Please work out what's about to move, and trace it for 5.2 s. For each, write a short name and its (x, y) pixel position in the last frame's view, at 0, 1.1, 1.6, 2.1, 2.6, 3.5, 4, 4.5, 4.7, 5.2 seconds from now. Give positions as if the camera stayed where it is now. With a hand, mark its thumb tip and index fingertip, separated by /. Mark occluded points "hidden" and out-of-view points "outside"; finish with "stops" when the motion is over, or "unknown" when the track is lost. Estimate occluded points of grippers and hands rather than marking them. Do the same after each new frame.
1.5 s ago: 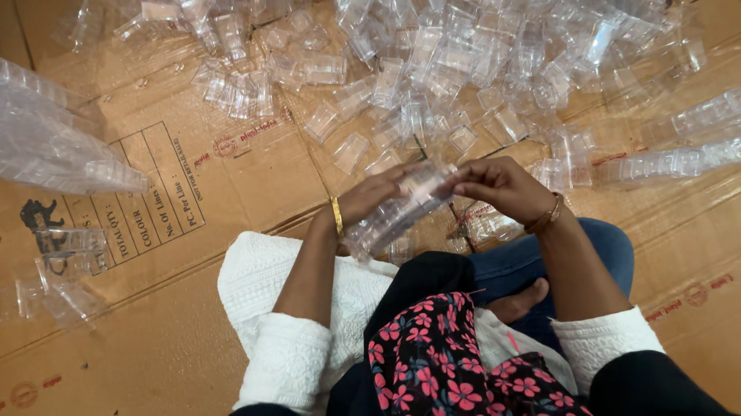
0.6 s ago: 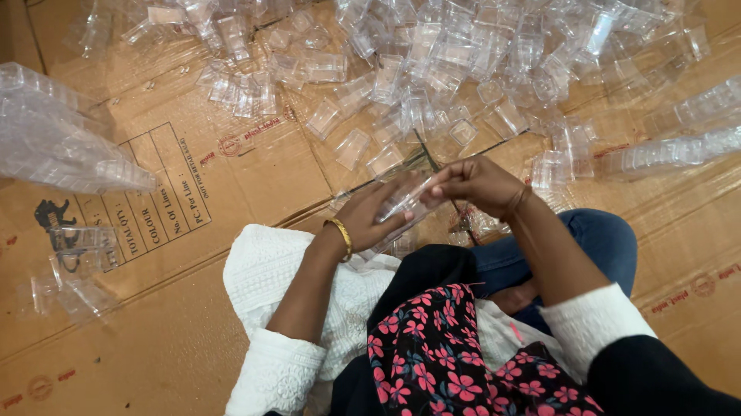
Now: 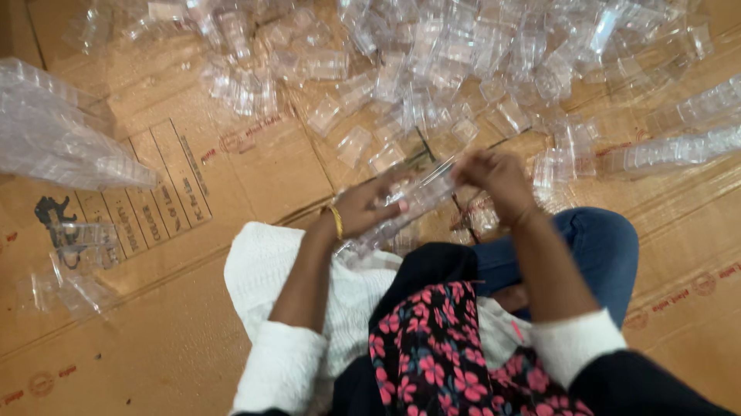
stack of clear plastic cups: (399, 210) (386, 205) (389, 204) (638, 167) (636, 179) (718, 162) stops
left hand: (406, 208)/(411, 173) (380, 145)/(406, 136) (373, 142)/(407, 144) (387, 174)/(395, 166) (394, 208)/(392, 194) (412, 243)/(407, 200) (182, 344)/(167, 315) (172, 330)/(149, 312) (257, 192)/(227, 163) (369, 160)/(366, 165)
right hand: (458, 164)/(453, 165) (455, 152)/(444, 139) (435, 181)/(415, 153) (584, 168)/(622, 165) (598, 166)/(633, 164) (621, 165)/(666, 183) (580, 159)/(647, 146) (551, 150)/(595, 142) (533, 144)/(548, 132) (537, 171)/(543, 165)

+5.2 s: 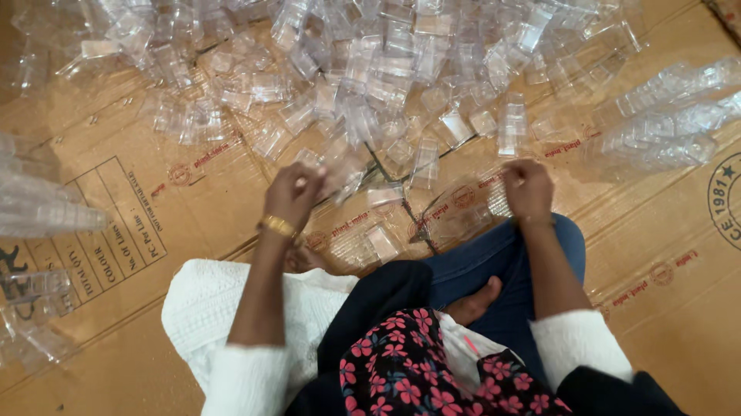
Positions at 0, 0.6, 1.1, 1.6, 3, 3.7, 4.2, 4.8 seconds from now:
stack of clear plastic cups: hidden hidden hidden hidden (50, 208) (161, 141) (335, 165) (340, 171)
left hand: (325, 178)/(324, 183) (353, 191)/(342, 179) (353, 190)/(337, 181) (383, 246)/(372, 197) (121, 230)/(17, 260) (194, 175)/(113, 147) (336, 188)/(291, 130) (354, 179)/(294, 139)
right hand: (497, 172)/(502, 165) (528, 186)/(528, 177) (537, 203)/(540, 195) (401, 220)/(396, 212) (454, 224)/(453, 208) (434, 214)/(434, 190) (347, 223)/(361, 149) (361, 222)/(373, 165)

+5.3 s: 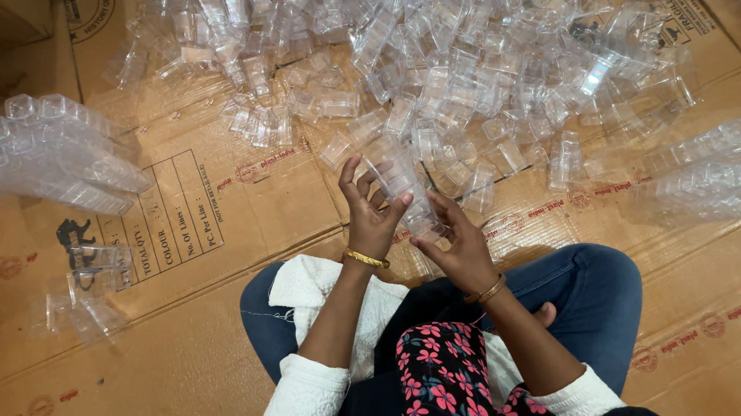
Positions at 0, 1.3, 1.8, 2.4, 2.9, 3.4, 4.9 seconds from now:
stack of clear plastic cups: (403, 188) (384, 215) (689, 224) (706, 216) stops
left hand: (409, 198)/(359, 158) (353, 179)/(392, 163) (359, 197)/(384, 195) (355, 196)/(375, 197) (370, 202)/(373, 194) (407, 239)/(405, 221) (402, 210)/(389, 177)
right hand: (413, 241)/(430, 192) (418, 249)/(417, 198) (626, 222)/(658, 221) (598, 184)/(620, 177) (495, 200)/(498, 180) (481, 226)/(475, 222) (426, 171)/(421, 168)

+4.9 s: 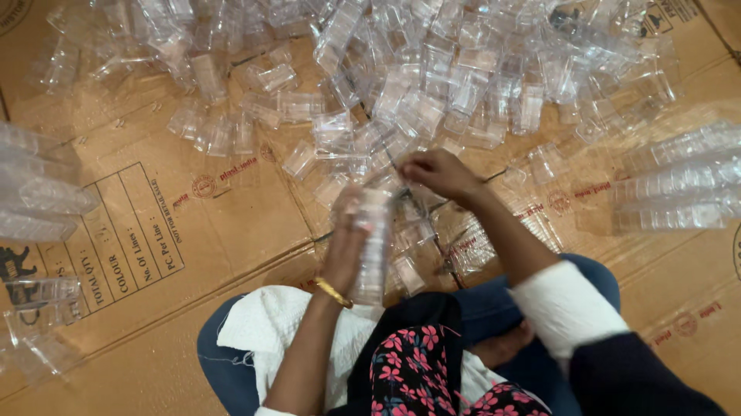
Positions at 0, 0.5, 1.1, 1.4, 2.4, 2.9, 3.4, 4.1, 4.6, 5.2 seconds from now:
stack of clear plastic cups: (681, 202) (681, 202) (681, 202) (681, 202) (681, 202) (681, 202) outside outside outside outside
stack of clear plastic cups: (683, 146) (683, 146) (683, 146) (683, 146) (683, 146) (683, 146) (683, 146) (683, 146) (683, 146) outside
stack of clear plastic cups: (681, 180) (681, 180) (681, 180) (681, 180) (681, 180) (681, 180) (681, 180) (681, 180) (681, 180) outside
stack of clear plastic cups: (671, 217) (671, 217) (671, 217) (671, 217) (671, 217) (671, 217) (671, 217) outside outside outside
stack of clear plastic cups: (370, 246) (363, 254) (452, 218) (468, 224) outside stops
left hand: (374, 223)/(360, 186) (324, 212)/(346, 192) (346, 205)/(389, 201) (353, 212)/(400, 215) (350, 240)/(350, 220) (334, 251)/(336, 234) (320, 251)/(323, 234) (309, 246)/(311, 230) (297, 250)/(298, 233) (297, 246)/(300, 226)
right hand: (400, 175)/(395, 170) (418, 178)/(425, 153) (465, 231)/(418, 208) (495, 227)/(449, 209) (596, 205)/(607, 198) (611, 137)/(642, 138) (623, 180)/(656, 186) (632, 221)/(671, 221) (631, 141)/(639, 132) (680, 177)/(712, 193)

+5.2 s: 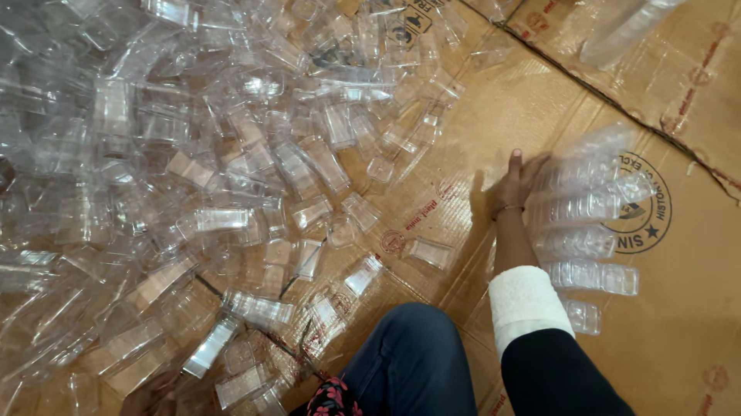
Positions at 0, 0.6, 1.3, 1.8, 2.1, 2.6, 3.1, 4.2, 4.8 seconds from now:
stack of clear plastic cups: (585, 206) (591, 225) (629, 229) (633, 226) (633, 226) (633, 226) (633, 226) hidden hidden
stack of clear plastic cups: (591, 148) (615, 161) (620, 159) (620, 159) (620, 159) (620, 159) (620, 159) hidden hidden
stack of clear plastic cups: (585, 174) (626, 199) (631, 196) (631, 196) (631, 196) (631, 196) (631, 196) hidden hidden
stack of clear plastic cups: (573, 243) (580, 251) (630, 261) (638, 266) (638, 266) (638, 266) (638, 266) hidden hidden
stack of clear plastic cups: (588, 277) (588, 277) (641, 299) (656, 307) (656, 307) (656, 307) (656, 307) hidden hidden
short stack of clear plastic cups: (577, 317) (577, 317) (577, 317) (577, 317) (577, 317) (669, 395) (673, 404) hidden hidden
left hand: (187, 375)/(186, 348) (177, 370)/(176, 341) (161, 374)/(157, 355) (157, 368)/(154, 352) (160, 353)/(159, 337) (154, 353)/(153, 338) (193, 326)/(191, 303) (163, 329)/(147, 311) (201, 319)/(150, 307)
right hand: (517, 143)/(554, 142) (512, 178)/(552, 173) (536, 218)/(575, 204) (538, 236)/(555, 228) (591, 337)/(575, 341) (618, 278)/(614, 293) (642, 270)/(663, 266) (322, 304)/(313, 287) (340, 295)/(333, 280)

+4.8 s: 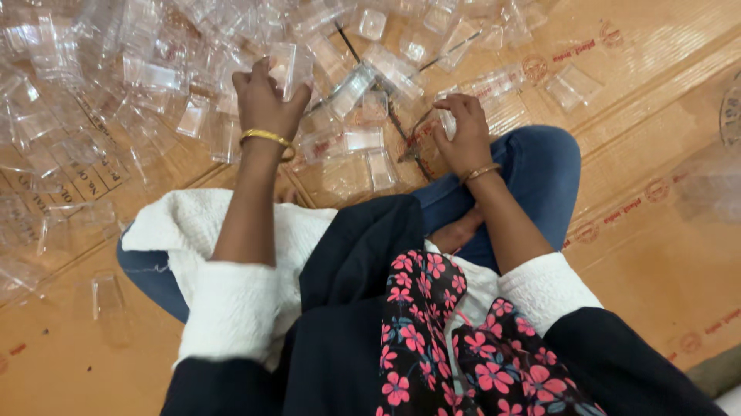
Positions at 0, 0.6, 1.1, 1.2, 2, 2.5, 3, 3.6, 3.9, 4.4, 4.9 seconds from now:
stack of clear plastic cups: hidden hidden (401, 100) (386, 141) (371, 150) (374, 147) (379, 140) (370, 147) (372, 143) (361, 128) (359, 149)
clear plastic cup: (286, 72) (294, 94) (347, 134) hidden hidden hidden hidden hidden hidden hidden hidden
clear plastic cup: hidden hidden hidden hidden (449, 82) (401, 110) (405, 103) hidden hidden hidden hidden
left hand: (313, 85)/(272, 51) (324, 103)/(285, 75) (370, 152)/(342, 113) (386, 166)/(365, 112) (364, 130)/(373, 124) (375, 129)/(384, 101) (372, 125)/(381, 95) (372, 128)/(379, 92) (370, 126)/(378, 93) (335, 106)/(358, 89) (330, 103)/(378, 115)
right hand: (437, 122)/(439, 102) (424, 126)/(436, 110) (425, 103)/(453, 58) (416, 120)/(428, 77) (465, 85)/(467, 88) (416, 115)/(415, 97) (489, 96)/(494, 92) (392, 138)/(377, 121) (403, 137)/(403, 126) (616, 232)/(626, 240) (434, 115)/(416, 65)

